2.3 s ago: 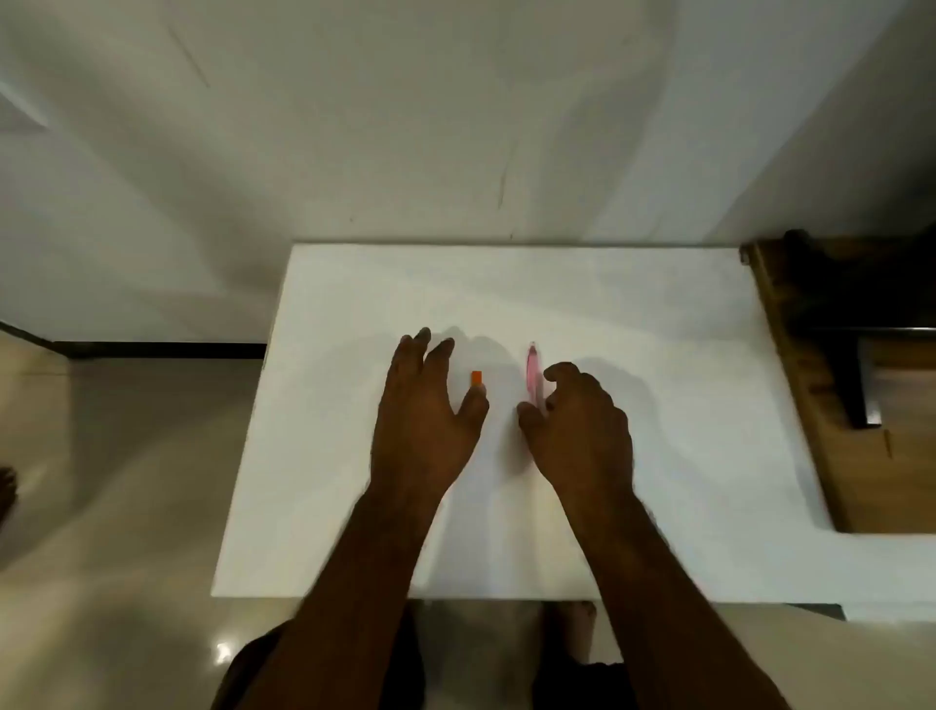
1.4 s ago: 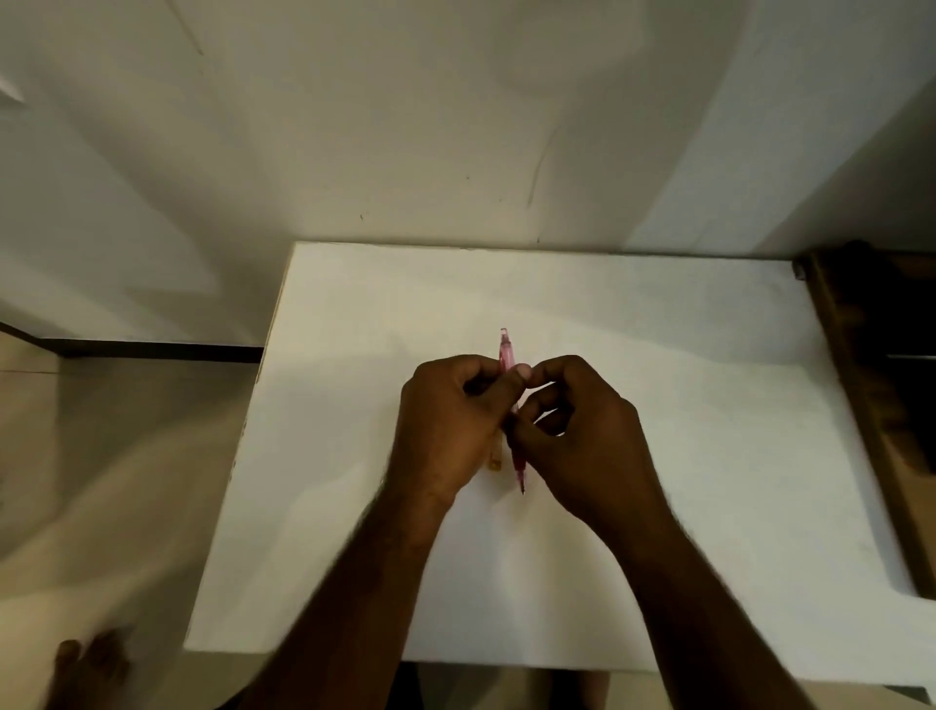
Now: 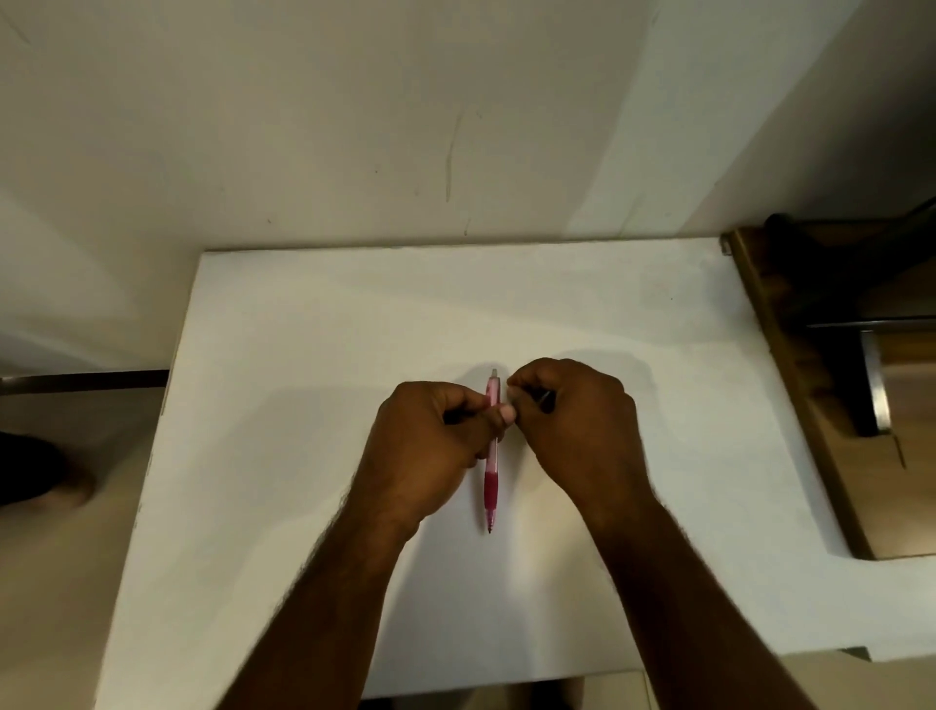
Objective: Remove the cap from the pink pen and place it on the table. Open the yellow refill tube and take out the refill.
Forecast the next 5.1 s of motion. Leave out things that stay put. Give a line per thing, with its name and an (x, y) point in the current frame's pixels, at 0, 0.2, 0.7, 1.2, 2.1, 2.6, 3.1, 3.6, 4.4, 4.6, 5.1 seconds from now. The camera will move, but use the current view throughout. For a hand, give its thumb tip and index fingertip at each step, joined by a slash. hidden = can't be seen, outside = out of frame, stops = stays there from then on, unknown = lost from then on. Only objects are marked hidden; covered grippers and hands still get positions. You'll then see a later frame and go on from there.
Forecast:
tiny grey eraser plug: (494, 373) (495, 376) (507, 385) (535, 384) hidden hidden hidden (544, 386) stops
yellow refill tube: (431, 448) (431, 448) (431, 448) (431, 448) (431, 448) (421, 433) (459, 417) (418, 396) (440, 393) (438, 395) (445, 397)
small orange tube cap: hidden hidden hidden hidden hidden (438, 406) (487, 386) (474, 407) (452, 440) (447, 449) (447, 449)
left hand: (509, 400)/(502, 419) (510, 401)/(502, 420) (519, 415)/(507, 434) (510, 416)/(502, 440) (463, 379)/(453, 391) (444, 418)/(417, 431) (484, 418)/(459, 414) (448, 389)/(419, 393) (461, 404)/(465, 380) (456, 406)/(461, 384) (464, 396)/(456, 378)
right hand: (514, 384)/(508, 387) (523, 370)/(525, 363) (511, 362)/(503, 375) (539, 368)/(547, 385) (495, 443)/(510, 441) (496, 407)/(521, 424) (499, 376)/(508, 370) (445, 424)/(446, 417) (485, 392)/(470, 382) (489, 388)/(477, 377) (500, 365)/(488, 331)

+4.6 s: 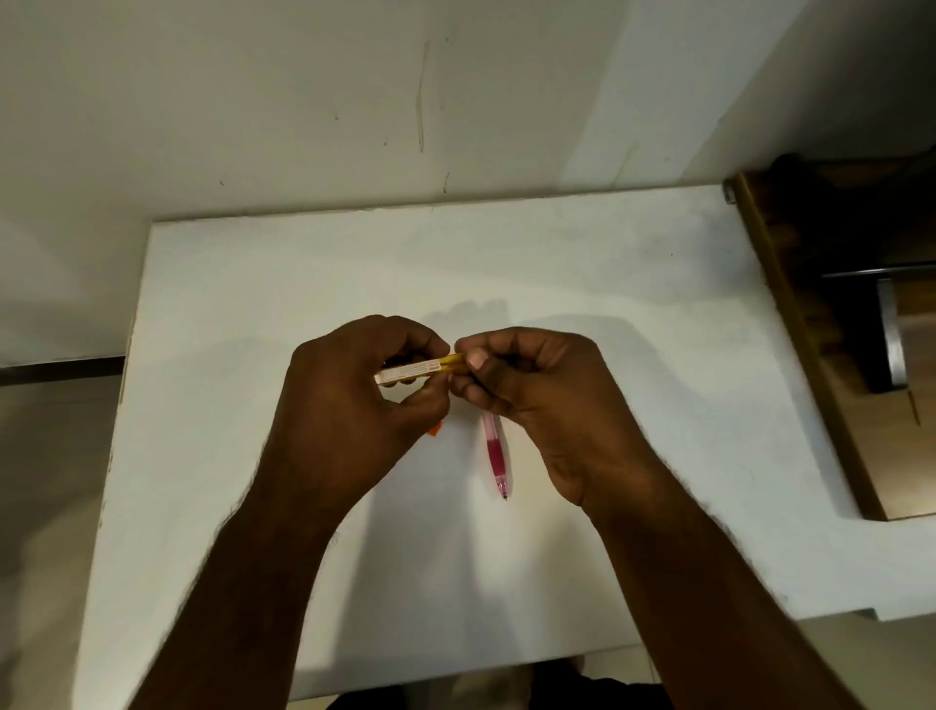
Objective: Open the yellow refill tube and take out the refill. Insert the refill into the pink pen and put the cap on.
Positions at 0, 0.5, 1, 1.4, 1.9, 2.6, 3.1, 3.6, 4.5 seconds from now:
pink mechanical pencil: (493, 426) (493, 426) (493, 426) (493, 426) (493, 426) (482, 423) (459, 351) (454, 348) (451, 348)
thin dark pencil lead refill: hidden hidden (470, 338) (475, 333) (514, 312) (528, 296) (558, 279) (537, 292) hidden
left hand: (439, 381)/(443, 357) (448, 370)/(438, 351) (445, 366)/(432, 346) (444, 367)/(430, 346) (446, 365)/(421, 354) (501, 407)/(469, 430) (464, 352)/(461, 336) (454, 350)/(452, 334) (451, 353)/(451, 334)
right hand: (475, 360)/(461, 349) (486, 334)/(471, 296) (517, 318)/(513, 271) (518, 312)/(516, 259) (571, 295)/(574, 251) (578, 274)/(580, 256) (586, 270)/(622, 250) (571, 270)/(613, 251) (546, 288)/(530, 285)

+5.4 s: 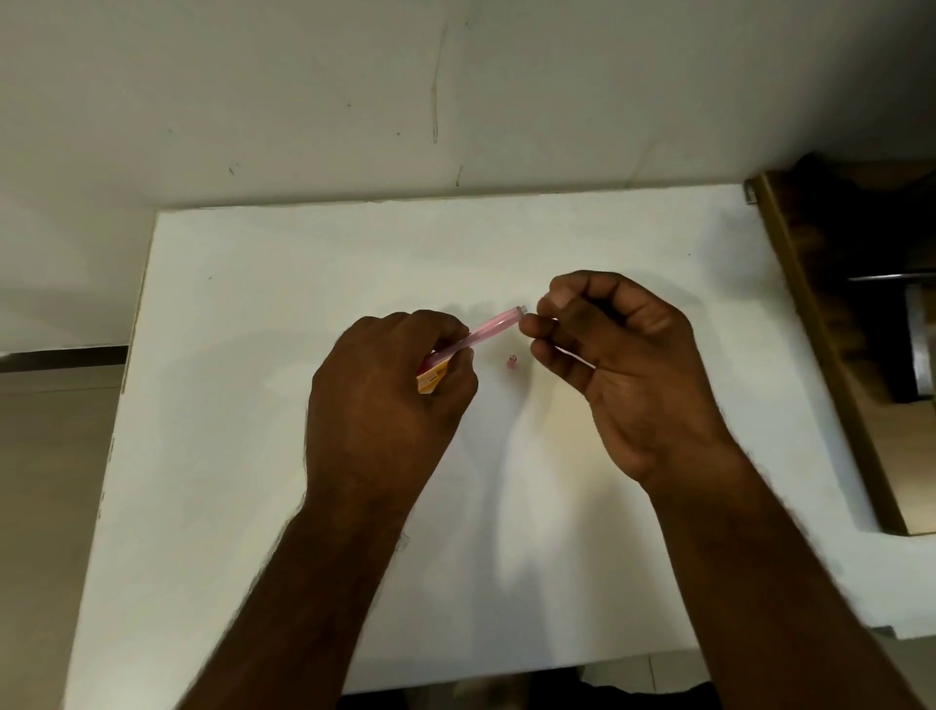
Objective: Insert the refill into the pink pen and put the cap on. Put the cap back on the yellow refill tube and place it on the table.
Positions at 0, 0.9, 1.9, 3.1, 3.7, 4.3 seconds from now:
pink mechanical pencil: (458, 345) (453, 345) (454, 348) (486, 360) (536, 395) (534, 393)
small translucent pink cap: (512, 360) (512, 360) (530, 301) (506, 268) (524, 319) (523, 317)
left hand: (460, 351)/(461, 330) (455, 346)/(453, 330) (452, 349)/(454, 336) (489, 334)/(485, 386) (410, 326)/(412, 324) (413, 338)/(412, 330)
right hand: (558, 300)/(553, 292) (528, 327)/(533, 307) (545, 307)/(546, 289) (503, 328)/(519, 300) (515, 347)/(534, 350) (429, 404)/(441, 401)

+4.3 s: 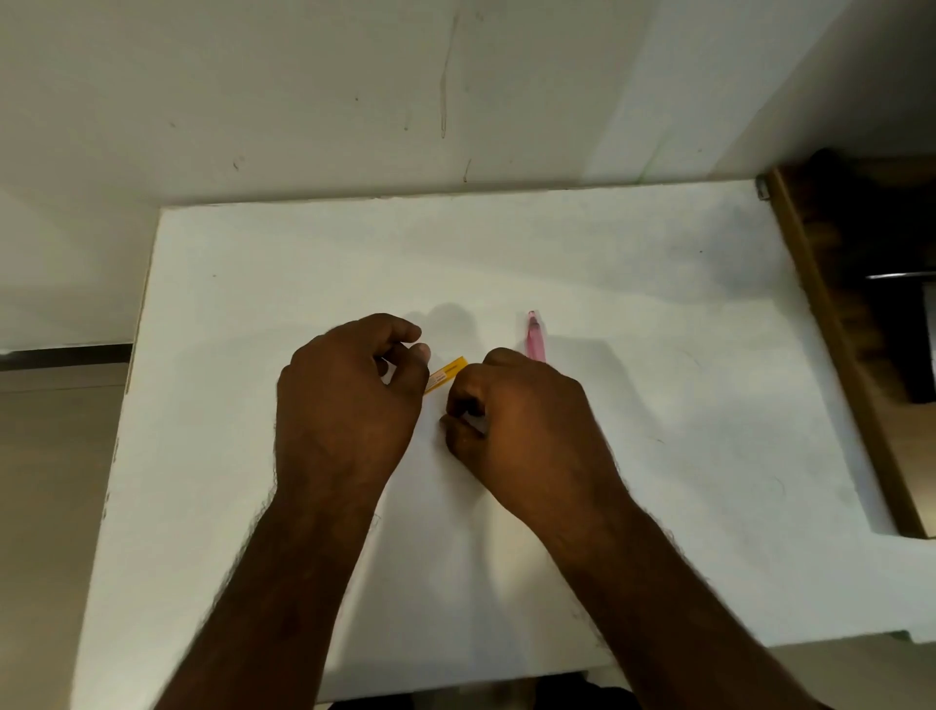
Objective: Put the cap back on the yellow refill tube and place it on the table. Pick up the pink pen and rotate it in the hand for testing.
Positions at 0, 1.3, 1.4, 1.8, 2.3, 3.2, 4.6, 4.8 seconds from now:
pink mechanical pencil: (543, 392) (543, 392) (543, 392) (543, 392) (543, 392) (585, 346) (620, 332) (621, 331)
small translucent pink cap: (532, 315) (532, 315) (532, 315) (532, 315) (532, 315) (661, 286) (711, 279) (712, 280)
yellow refill tube: (436, 379) (462, 360) (462, 359) (462, 363) (450, 379) hidden hidden (446, 394)
small orange tube cap: hidden (508, 329) (505, 331) (501, 335) (466, 349) hidden hidden hidden
left hand: (421, 338)/(419, 329) (486, 350)/(473, 344) (485, 348)/(474, 341) (483, 352)/(474, 347) (467, 361)/(452, 364) (459, 332)/(444, 361) (454, 328)/(442, 324) (449, 322)/(439, 320)
right hand: (437, 404)/(448, 401) (517, 332)/(527, 323) (515, 333)/(525, 324) (509, 337)/(521, 327) (515, 342)/(546, 312) (655, 264)/(619, 331) (706, 267)/(644, 314) (713, 265)/(650, 314)

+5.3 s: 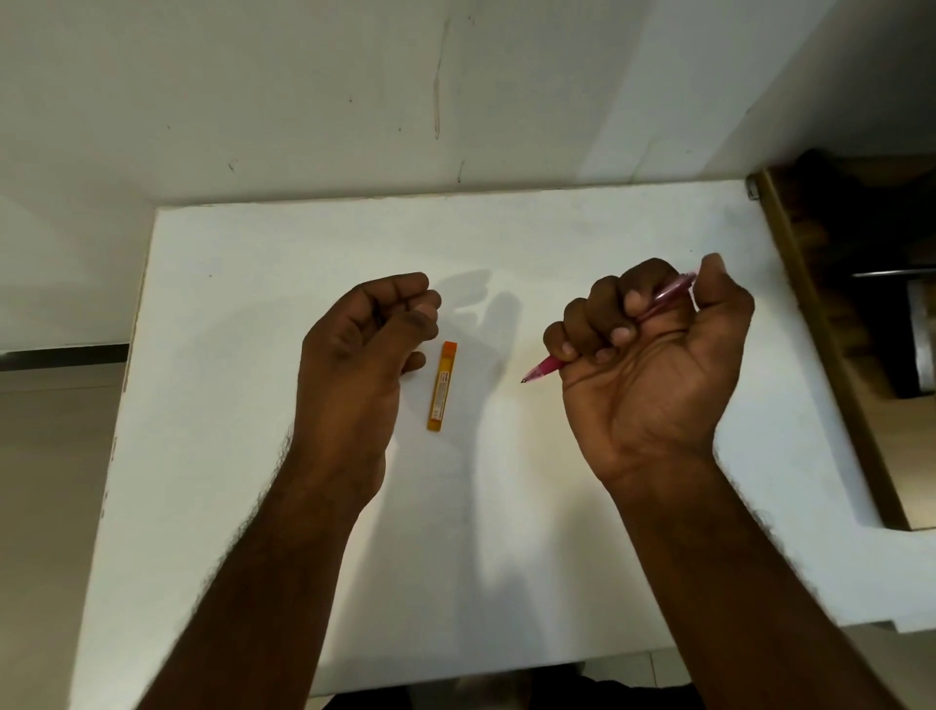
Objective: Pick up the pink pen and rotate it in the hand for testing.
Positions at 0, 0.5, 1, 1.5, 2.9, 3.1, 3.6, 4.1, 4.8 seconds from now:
pink mechanical pencil: (607, 329) (575, 329) (557, 330) (553, 328) (583, 342) (586, 336) stops
small translucent pink cap: (689, 278) hidden hidden hidden (663, 290) (668, 281) (670, 286) (668, 289) (677, 281)
right hand: (692, 260)/(627, 315) (613, 258)/(559, 333) (581, 266)/(533, 346) (577, 272)/(527, 348) (660, 269)/(625, 321) (672, 260)/(621, 316) (673, 262)/(627, 318) (665, 266)/(632, 321) (678, 262)/(626, 318)

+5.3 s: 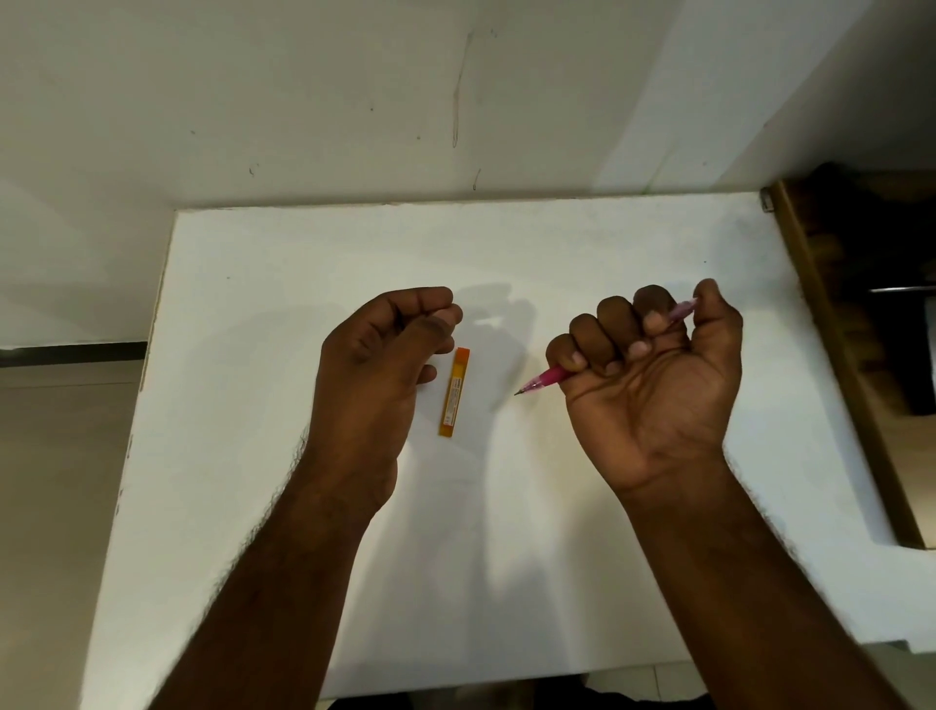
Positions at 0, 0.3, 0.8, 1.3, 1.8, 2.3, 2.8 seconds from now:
pink mechanical pencil: (605, 348) (609, 346) (611, 344) (610, 344) (607, 346) (608, 344) (584, 326)
small translucent pink cap: (690, 305) (697, 301) (700, 302) (699, 301) (693, 306) (700, 298) (626, 250)
left hand: (440, 316)/(449, 300) (440, 317)/(447, 298) (493, 360)/(466, 324) (503, 381)/(469, 330) (509, 384)/(473, 330) (501, 382)/(473, 335) (457, 383)/(465, 359)
right hand: (689, 280)/(649, 335) (693, 281)/(653, 332) (695, 284)/(661, 331) (694, 282)/(658, 326) (689, 288)/(659, 332) (693, 285)/(657, 329) (595, 286)/(569, 264)

